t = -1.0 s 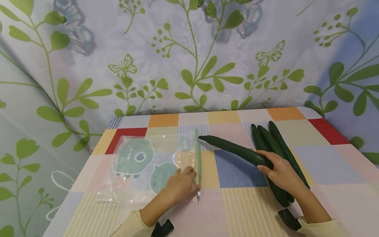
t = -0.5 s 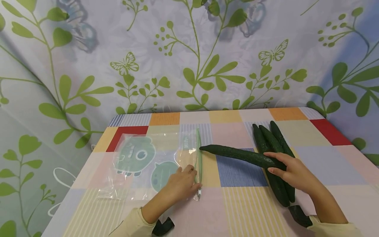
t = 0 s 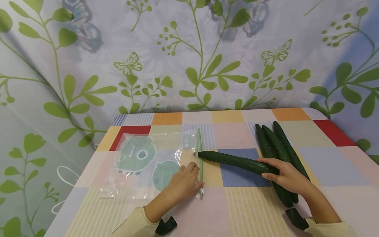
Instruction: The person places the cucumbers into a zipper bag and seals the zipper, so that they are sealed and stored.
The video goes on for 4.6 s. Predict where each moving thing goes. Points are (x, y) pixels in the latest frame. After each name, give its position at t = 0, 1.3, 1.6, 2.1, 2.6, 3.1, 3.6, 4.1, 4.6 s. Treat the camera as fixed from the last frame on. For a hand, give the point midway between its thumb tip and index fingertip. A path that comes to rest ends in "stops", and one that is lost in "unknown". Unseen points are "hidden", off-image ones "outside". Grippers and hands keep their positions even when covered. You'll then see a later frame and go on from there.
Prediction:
clear zipper bag with green seal: (156, 164) (159, 156) (159, 156) (161, 157) (162, 156) (162, 155) (161, 155) (156, 158) (165, 153)
dark green cucumber: (240, 162) (201, 162) (184, 161) (178, 164) (177, 165) (179, 165) (180, 164) (171, 165) (173, 156)
left hand: (203, 178) (204, 171) (205, 169) (206, 171) (205, 184) (206, 193) (204, 192) (202, 184) (205, 183)
right hand: (263, 167) (227, 166) (209, 164) (202, 168) (202, 170) (208, 172) (211, 175) (206, 170) (206, 167)

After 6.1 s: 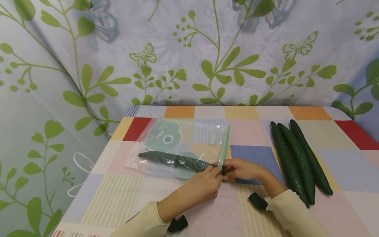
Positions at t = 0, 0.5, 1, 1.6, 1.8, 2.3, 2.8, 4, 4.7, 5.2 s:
dark green cucumber: (181, 162) (172, 161) stops
dark green cucumber: (288, 163) (288, 163) (288, 163) (288, 163) (288, 163) (288, 163) (287, 160) (272, 149) (268, 155) (258, 162)
right hand: (221, 173) (216, 170) (217, 168) (235, 169) (250, 170) (283, 166) (291, 171) (286, 163) (290, 170) (279, 174)

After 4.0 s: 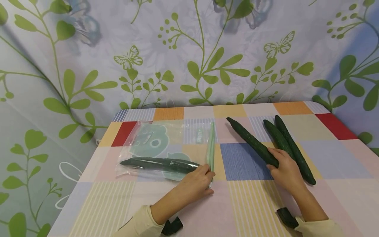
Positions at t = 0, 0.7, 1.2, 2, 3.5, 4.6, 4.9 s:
dark green cucumber: (256, 144) (253, 150) (244, 158) (187, 151) (188, 155) (174, 154) (172, 154)
right hand: (272, 157) (275, 163) (266, 168) (212, 155) (229, 160) (215, 160) (214, 160)

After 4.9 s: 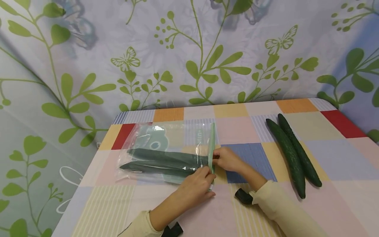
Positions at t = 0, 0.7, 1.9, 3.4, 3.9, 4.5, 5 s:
dark green cucumber: (291, 155) (291, 155) (291, 155) (291, 155) (291, 155) (289, 153) (286, 142)
right hand: (214, 162) (212, 162) (226, 163) (292, 158) (297, 162) (296, 162) (302, 156)

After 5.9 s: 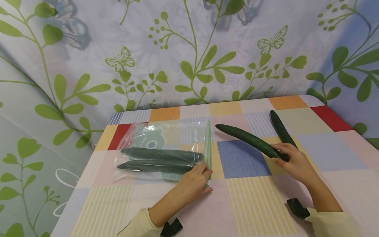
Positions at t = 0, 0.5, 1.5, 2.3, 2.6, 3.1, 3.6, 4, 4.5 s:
dark green cucumber: (255, 141) (243, 148) (198, 144) (193, 146) (193, 146) (195, 148) (195, 147) (192, 144) (182, 143)
right hand: (275, 153) (265, 159) (216, 148) (211, 150) (212, 151) (224, 153) (225, 157) (223, 150) (212, 149)

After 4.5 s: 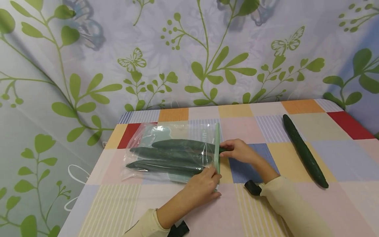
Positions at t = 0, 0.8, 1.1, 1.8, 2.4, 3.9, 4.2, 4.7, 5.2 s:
dark green cucumber: (192, 145) (188, 147) (188, 147) (187, 146) (180, 144) stops
dark green cucumber: (304, 152) (304, 152) (304, 152) (304, 152) (304, 152) (304, 152) (306, 148) (301, 138) (290, 138)

